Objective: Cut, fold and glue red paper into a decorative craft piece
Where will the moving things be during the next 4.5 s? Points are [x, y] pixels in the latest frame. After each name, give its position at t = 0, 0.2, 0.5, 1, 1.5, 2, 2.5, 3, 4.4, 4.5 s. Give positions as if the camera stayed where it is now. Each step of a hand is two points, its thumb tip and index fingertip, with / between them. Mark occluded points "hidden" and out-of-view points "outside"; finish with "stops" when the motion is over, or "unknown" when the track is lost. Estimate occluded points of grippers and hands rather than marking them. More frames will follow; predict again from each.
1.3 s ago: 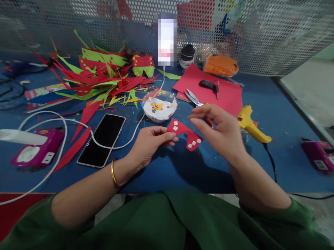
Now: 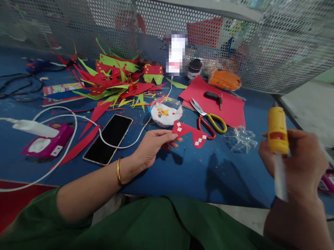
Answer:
red paper cutout with white diamonds: [190, 131] [189, 129] [187, 126] [187, 125] [186, 125] [186, 125] [186, 125] [187, 125] [186, 126] [188, 128]
yellow hot glue gun: [278, 132] [234, 150] [208, 159] [206, 159] [205, 157] [205, 157] [204, 156] [204, 155] [234, 136] [248, 133]
right hand: [260, 141]/[269, 130] [218, 155]/[215, 148] [196, 162]/[195, 157] [196, 159]/[196, 158] [195, 159]/[197, 159] [195, 158]/[199, 160] [195, 157]/[198, 159] [195, 157]/[198, 160] [224, 149]/[220, 141] [235, 143]/[235, 136]

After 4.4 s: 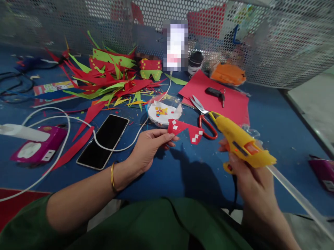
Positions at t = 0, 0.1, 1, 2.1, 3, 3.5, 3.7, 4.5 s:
red paper cutout with white diamonds: [186, 128] [188, 130] [188, 138] [188, 140] [189, 140] [187, 137] [187, 132] [192, 133]
yellow hot glue gun: [241, 142] [254, 136] [252, 129] stops
small white paper square: hidden hidden hidden hidden hidden [169, 105] [177, 108] [194, 137]
left hand: [177, 133]/[177, 137] [179, 135]/[178, 138] [178, 142]/[179, 146] [177, 145]/[181, 149] [178, 144]/[181, 148] [177, 142]/[179, 145] [176, 138]/[179, 139] [188, 140]/[186, 140]
right hand: [228, 152]/[223, 143] [240, 146]/[240, 137] [248, 133]/[244, 119] [167, 112]/[168, 116] [168, 112]/[169, 116] [169, 106]/[169, 108] [178, 109]/[180, 112] [198, 136]/[196, 138]

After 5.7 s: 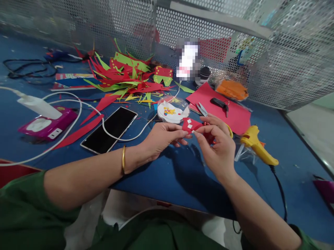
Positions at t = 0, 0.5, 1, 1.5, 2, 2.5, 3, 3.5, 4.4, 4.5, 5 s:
red paper cutout with white diamonds: [194, 126] [195, 126] [196, 127] [194, 127] [193, 132] [194, 131] [195, 132] [194, 130] [194, 132] [194, 132] [166, 65]
left hand: [189, 133]/[190, 135] [192, 134]/[192, 136] [192, 135]/[192, 137] [193, 133]/[190, 135] [195, 137]/[189, 139] [195, 136]/[188, 139] [193, 130]/[187, 137] [194, 132]/[187, 137] [190, 127]/[192, 123] [191, 132]/[190, 129] [162, 64]/[161, 67]
right hand: [198, 131]/[196, 133] [196, 132]/[195, 134] [195, 133]/[196, 136] [199, 131]/[201, 130] [195, 132]/[195, 130] [197, 131]/[197, 128] [201, 129]/[199, 126] [200, 130]/[200, 126] [202, 130]/[199, 127] [201, 131]/[197, 129] [182, 147]/[176, 142]

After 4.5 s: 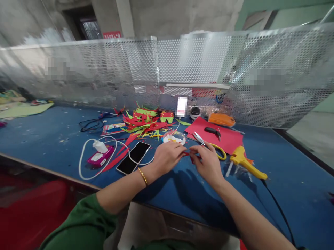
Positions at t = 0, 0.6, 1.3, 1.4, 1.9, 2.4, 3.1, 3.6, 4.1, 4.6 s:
red paper cutout with white diamonds: [187, 153] [169, 113] [164, 107] [164, 107] [169, 108] [175, 109] hidden hidden hidden [161, 121]
left hand: [185, 154]/[185, 152] [165, 115]/[165, 116] [164, 107]/[163, 105] [164, 108]/[163, 106] unknown
right hand: [191, 152]/[189, 151] [180, 164]/[175, 161] [181, 161]/[176, 162] [180, 161]/[176, 163] [179, 164]/[176, 166] [180, 163]/[178, 166] [183, 160]/[181, 163] [182, 163]/[182, 167] [181, 164]/[181, 169] [181, 162]/[180, 165]

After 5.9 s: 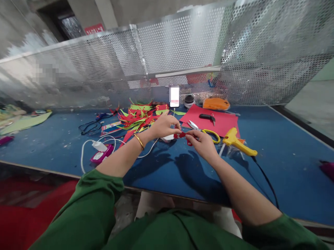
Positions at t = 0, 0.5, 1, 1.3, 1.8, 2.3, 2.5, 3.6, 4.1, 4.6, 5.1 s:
red paper cutout with white diamonds: [184, 135] [163, 104] [160, 102] [158, 104] [162, 106] stops
blue paper strip: hidden hidden hidden hidden hidden hidden hidden [109, 133] [96, 134] stops
left hand: [182, 133]/[180, 134] [161, 103]/[162, 104] [159, 98]/[158, 96] [156, 102]/[155, 100] [160, 104]/[159, 101] [166, 99]/[164, 101] [147, 103]/[154, 95] [145, 125]/[142, 123] [132, 130]/[130, 128] [132, 128]/[130, 126] [120, 118]/[120, 117]
right hand: [186, 135]/[184, 138] [187, 134]/[187, 127] [180, 141]/[176, 139] [180, 142]/[175, 142] [178, 144]/[176, 145] [177, 149]/[179, 152] [177, 151]/[180, 154] [178, 155]/[179, 155] stops

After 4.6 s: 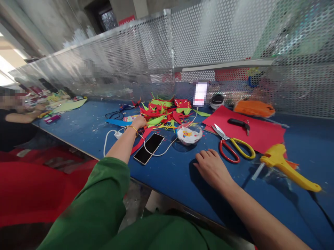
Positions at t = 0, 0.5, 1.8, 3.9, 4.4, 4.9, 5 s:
scissors with red and yellow handles: [227, 138] [227, 138] [225, 136] [189, 120] [197, 116] [201, 134] [206, 135]
orange paper scrap: hidden [141, 109] [195, 144] [170, 120] [177, 124] [186, 141] [187, 142]
left hand: [150, 122]/[148, 120] [141, 111]/[141, 110] [195, 145]/[195, 147] [173, 111]/[174, 113] [178, 125]/[177, 118] [187, 138]/[187, 134] [187, 140]/[187, 141]
right hand: [196, 162]/[197, 161] [196, 162]/[197, 161] [218, 142]/[217, 144] [178, 122]/[181, 124] [181, 121]/[190, 114] [187, 145]/[196, 136] [190, 146]/[199, 138]

